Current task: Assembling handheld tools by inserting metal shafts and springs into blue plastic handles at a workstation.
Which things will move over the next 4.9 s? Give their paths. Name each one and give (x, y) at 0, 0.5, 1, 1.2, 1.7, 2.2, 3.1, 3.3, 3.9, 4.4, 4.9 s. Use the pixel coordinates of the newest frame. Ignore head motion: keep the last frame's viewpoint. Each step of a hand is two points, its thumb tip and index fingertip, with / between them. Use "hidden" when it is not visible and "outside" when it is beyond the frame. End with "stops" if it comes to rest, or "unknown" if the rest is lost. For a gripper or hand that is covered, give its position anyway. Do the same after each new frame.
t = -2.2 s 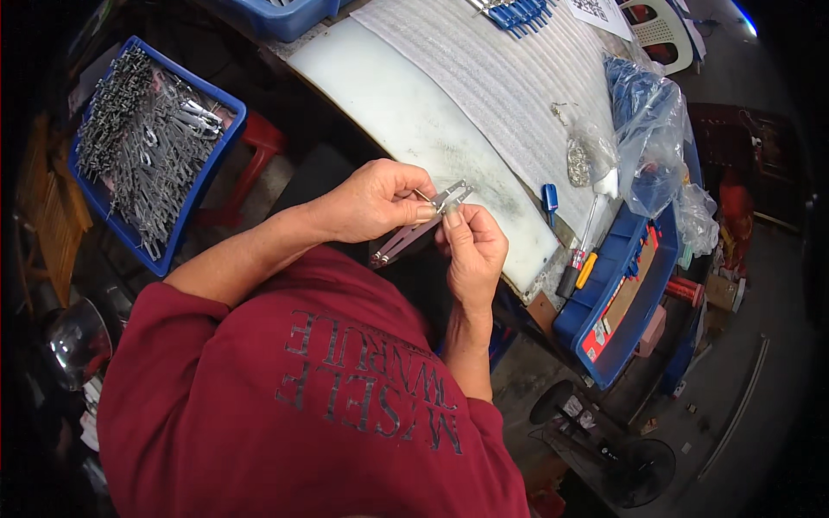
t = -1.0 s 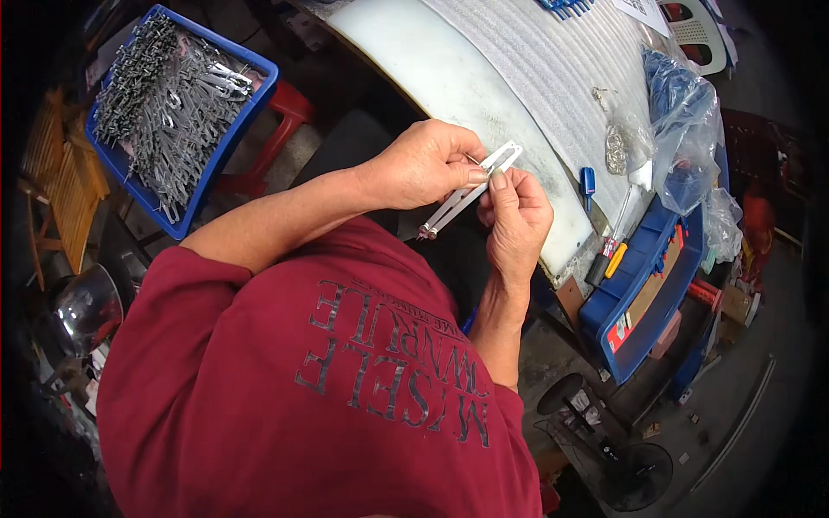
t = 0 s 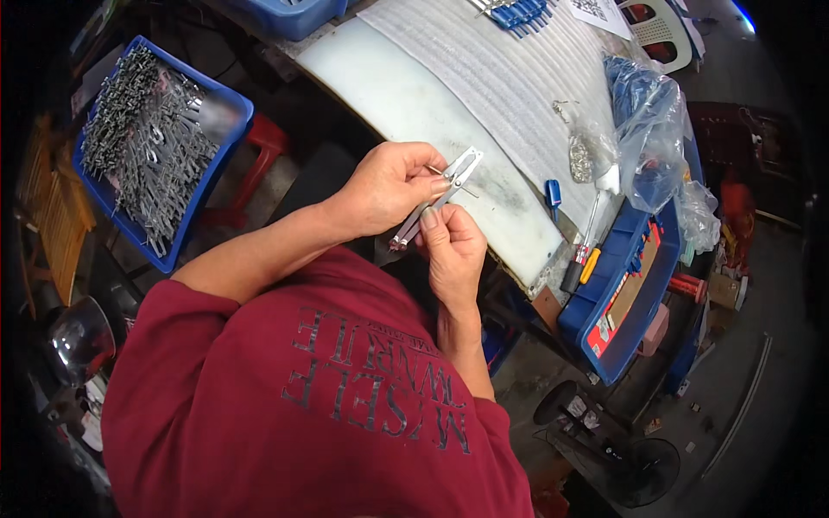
metal compass body with threaded cross rod: (438, 198) (447, 200) (445, 213) (445, 217) (448, 216) (452, 219) stops
left hand: (442, 187)/(447, 182) (449, 193)/(455, 186) (444, 209)/(451, 205) (446, 213)/(449, 210) (445, 215)/(447, 215) (449, 217)/(451, 217) stops
right hand: (429, 211)/(424, 225) (437, 214)/(431, 226) (476, 206)/(464, 209) (475, 206)/(465, 210) (479, 202)/(470, 204) (470, 204)/(468, 206) (472, 205)/(468, 211) (469, 205)/(468, 209) (486, 206)/(470, 207) (484, 208)/(469, 211) (477, 210)/(469, 205)

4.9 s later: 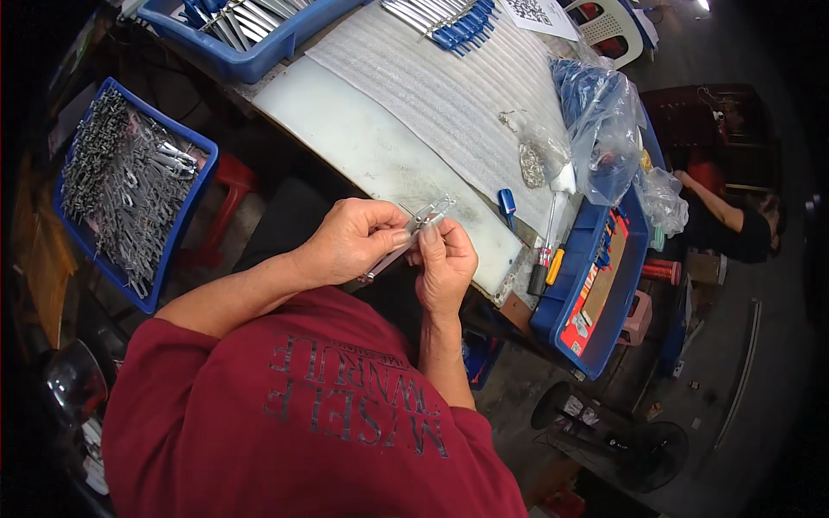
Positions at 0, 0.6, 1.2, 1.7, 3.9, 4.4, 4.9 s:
right hand: (430, 228)/(422, 224) (439, 225)/(427, 236) (441, 226)/(424, 235) (442, 226)/(424, 236) (438, 213)/(431, 222) stops

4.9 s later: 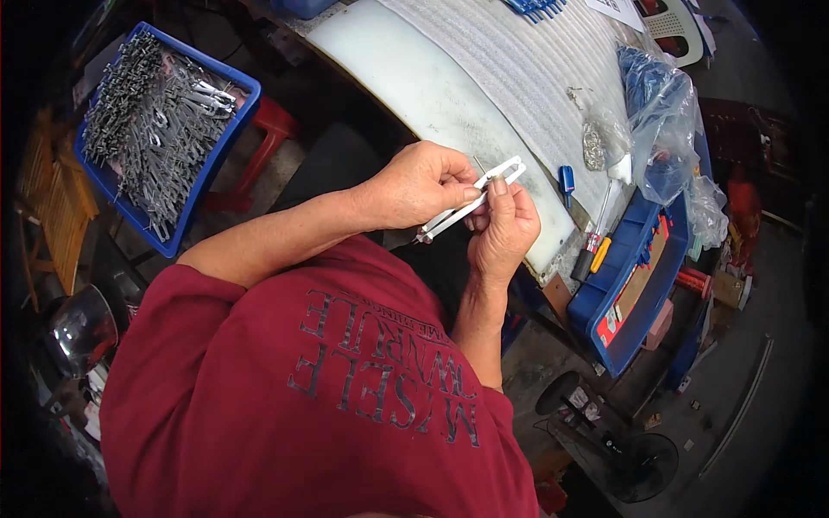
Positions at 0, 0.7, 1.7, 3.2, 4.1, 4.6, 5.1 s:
metal compass body with threaded cross rod: (471, 199) (471, 198) (469, 188) (471, 189) (453, 216) (448, 219) (444, 220)
left hand: (472, 196)/(470, 195) (470, 198)/(474, 193) (469, 198)/(471, 180) (466, 198)/(475, 178) (447, 222)/(449, 209) (443, 217)/(435, 215) (430, 221)/(436, 211)
right hand: (501, 178)/(489, 187) (499, 178)/(488, 184) (504, 177)/(494, 194) (488, 195)/(486, 196) (475, 214)/(474, 219) (473, 218)/(472, 224) (467, 220)/(468, 227)

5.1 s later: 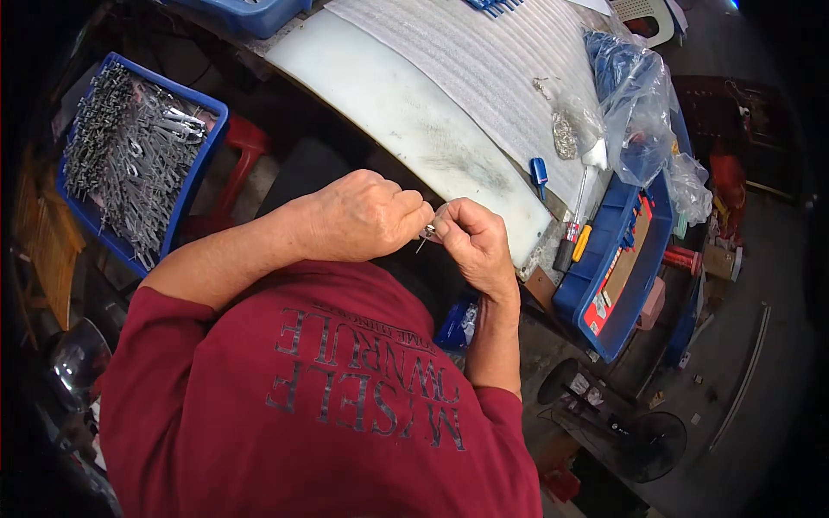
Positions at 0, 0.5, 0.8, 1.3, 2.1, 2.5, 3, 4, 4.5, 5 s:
metal compass body with threaded cross rod: (416, 225) (415, 223) (416, 212) (415, 221) (420, 206) (422, 205) (420, 206) (454, 163) (449, 139) (445, 142)
left hand: (402, 227)/(406, 218) (400, 223)/(403, 216) (402, 216)/(408, 200) (402, 223)/(406, 207) (407, 213)/(420, 193) (414, 215)/(424, 193) (408, 218)/(415, 198) (442, 177)/(453, 159) (439, 150)/(442, 134) (442, 148)/(444, 135)
right hand: (438, 223)/(441, 230) (438, 221)/(439, 226) (433, 231)/(445, 204) (429, 236)/(441, 214) (440, 213)/(442, 206) (457, 199)/(437, 220) (488, 207)/(461, 215) (528, 170)/(517, 186) (613, 131)/(609, 137) (610, 124)/(611, 132)

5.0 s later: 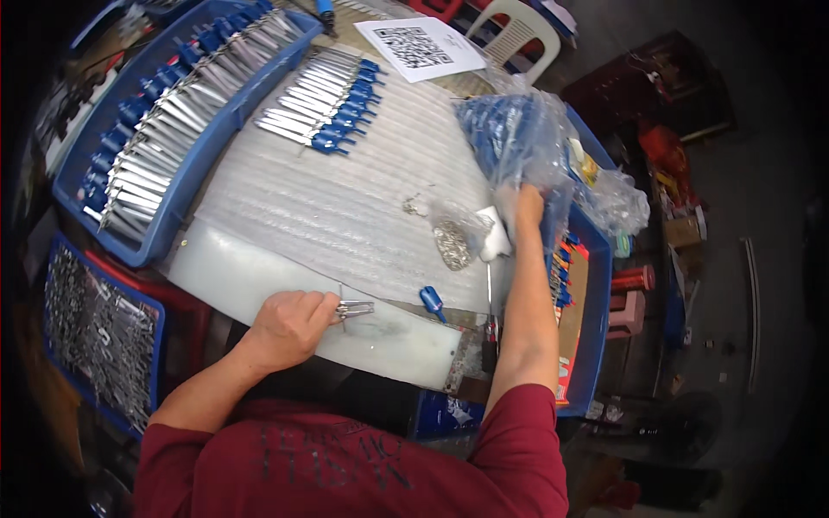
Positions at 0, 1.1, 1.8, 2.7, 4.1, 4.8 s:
metal compass body with threaded cross rod: (332, 311) (342, 307) (348, 306) (336, 356) (340, 388) (337, 395)
blue plastic handle: hidden hidden hidden (409, 354) (373, 391) (367, 398)
left hand: (332, 316)/(327, 306) (342, 317)/(336, 309) (344, 317)/(337, 306) (331, 364)/(330, 351) (336, 397)/(336, 382) (334, 403)/(332, 390)
right hand: (515, 187)/(519, 193) (523, 197)/(521, 199) (540, 194)/(538, 203) (398, 369)/(409, 338) (378, 383)/(369, 378) (362, 409)/(366, 386)

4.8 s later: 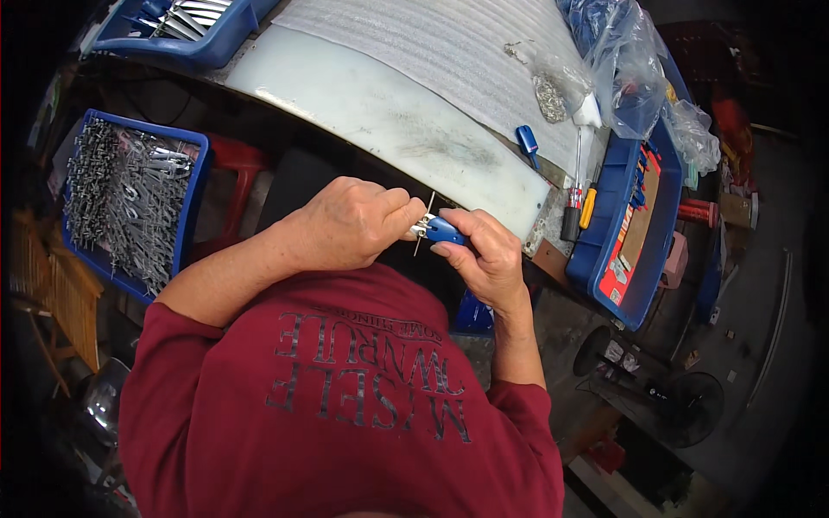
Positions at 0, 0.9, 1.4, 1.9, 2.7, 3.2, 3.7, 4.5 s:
metal compass body with threaded cross rod: (412, 223) (414, 222) (415, 218) (415, 218) (415, 215) (416, 211) (420, 184) (418, 127)
blue plastic handle: (447, 232) (451, 229) (452, 225) (454, 224) (454, 222) (455, 218) (461, 189) (454, 127)
right hand: (437, 246)/(448, 216) (441, 246)/(454, 213) (443, 241)/(455, 212) (443, 242)/(456, 210) (443, 240)/(457, 208) (441, 239)/(457, 200) (490, 209)/(503, 173) (530, 72)/(528, 74)

